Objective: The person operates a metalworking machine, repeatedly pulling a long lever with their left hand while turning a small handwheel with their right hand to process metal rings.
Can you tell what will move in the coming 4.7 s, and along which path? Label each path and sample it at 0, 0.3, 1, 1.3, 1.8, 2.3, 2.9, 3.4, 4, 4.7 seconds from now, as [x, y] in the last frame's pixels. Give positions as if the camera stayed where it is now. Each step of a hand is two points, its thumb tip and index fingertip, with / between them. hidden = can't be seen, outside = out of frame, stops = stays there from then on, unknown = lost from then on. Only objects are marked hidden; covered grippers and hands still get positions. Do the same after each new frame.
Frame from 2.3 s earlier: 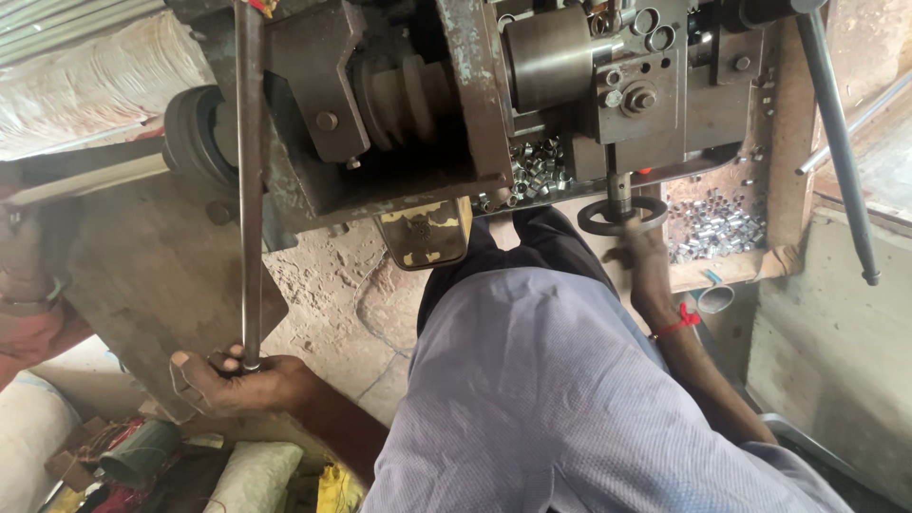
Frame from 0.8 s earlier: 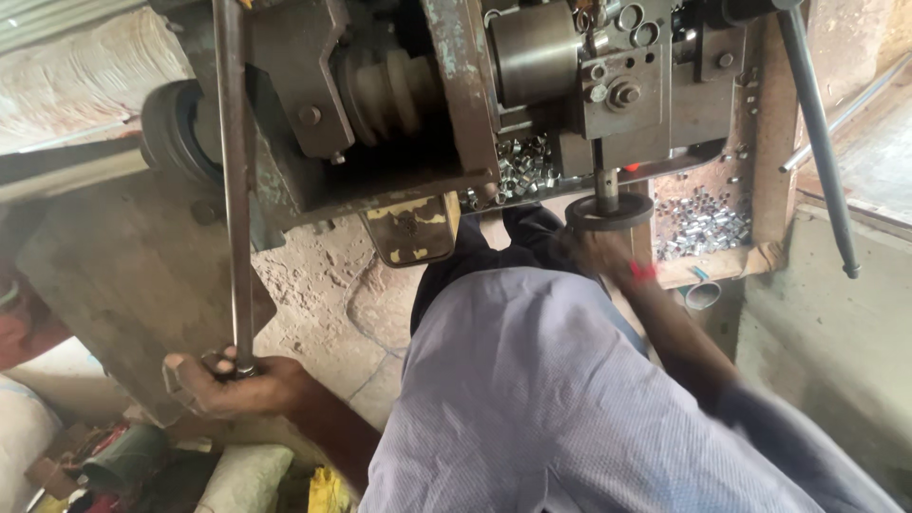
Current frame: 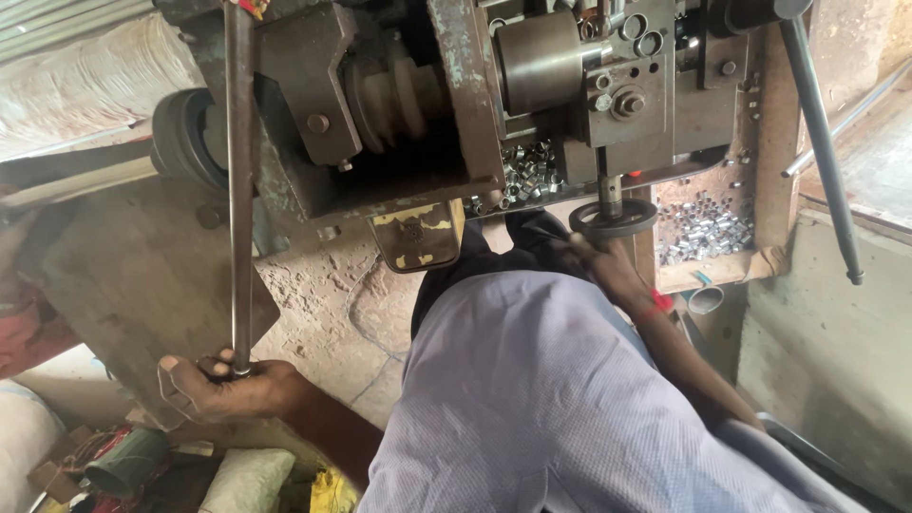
left hand: [169, 367]/[180, 355] [171, 367]/[181, 351] [172, 367]/[179, 355] [176, 365]/[185, 355] [234, 356]/[200, 363] [168, 367]/[177, 360] [169, 367]/[176, 361] [166, 368]/[175, 360] [176, 373]/[184, 359] [209, 365]/[177, 367]
right hand: [577, 227]/[580, 222] [678, 192]/[633, 200] [635, 201]/[611, 220] [615, 207]/[608, 214] [594, 209]/[589, 196] [614, 209]/[605, 201] [680, 188]/[630, 217] [671, 193]/[629, 228] [576, 240]/[576, 248] [563, 233]/[560, 240]

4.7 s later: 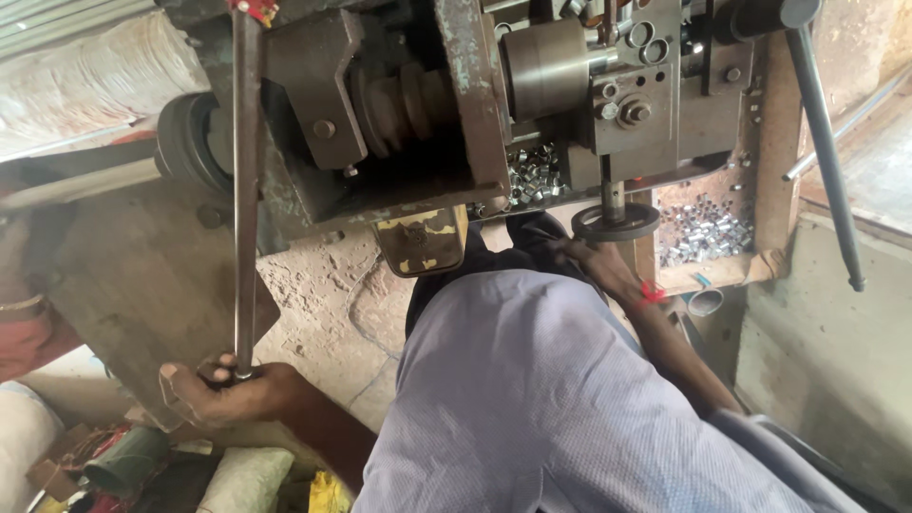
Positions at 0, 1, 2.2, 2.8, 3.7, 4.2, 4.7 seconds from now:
left hand: [211, 368]/[179, 369] [181, 374]/[175, 353] [232, 363]/[201, 372] [207, 370]/[174, 367] [165, 374]/[174, 362] [174, 373]/[178, 362] [178, 373]/[196, 362]
right hand: [565, 237]/[562, 243] [691, 193]/[638, 208] [569, 232]/[580, 245] [612, 227]/[608, 222] [689, 195]/[635, 213] [613, 211]/[604, 219] [581, 255]/[576, 252]

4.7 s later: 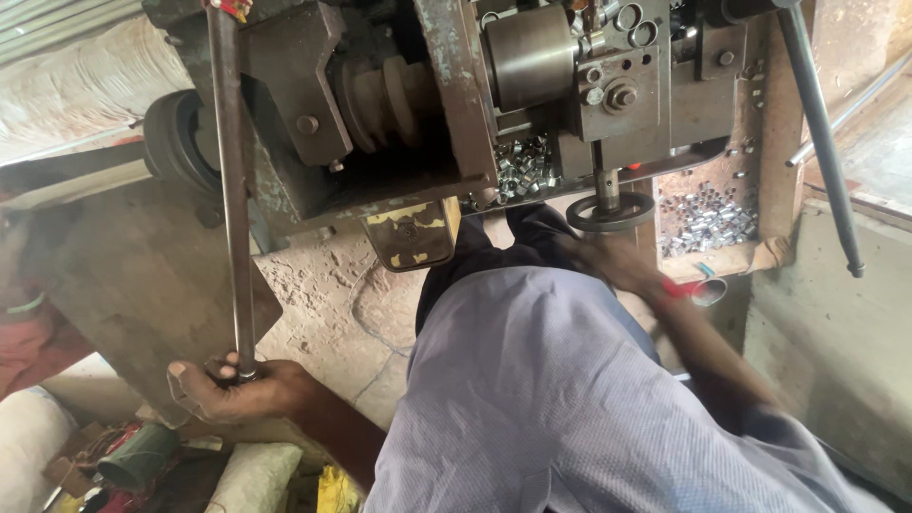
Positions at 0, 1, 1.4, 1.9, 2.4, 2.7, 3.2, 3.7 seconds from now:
left hand: [178, 370]/[196, 360] [167, 372]/[183, 361] [171, 369]/[177, 362] [166, 371]/[176, 359] [177, 374]/[180, 355] [244, 362]/[217, 370] [168, 375]/[183, 362] [170, 375]/[185, 356]
right hand: [577, 246]/[573, 243] [621, 202]/[597, 220] [681, 180]/[630, 202] [670, 186]/[628, 206] [613, 224]/[605, 233] [591, 209]/[586, 195] [612, 220]/[601, 218] [673, 184]/[632, 190]

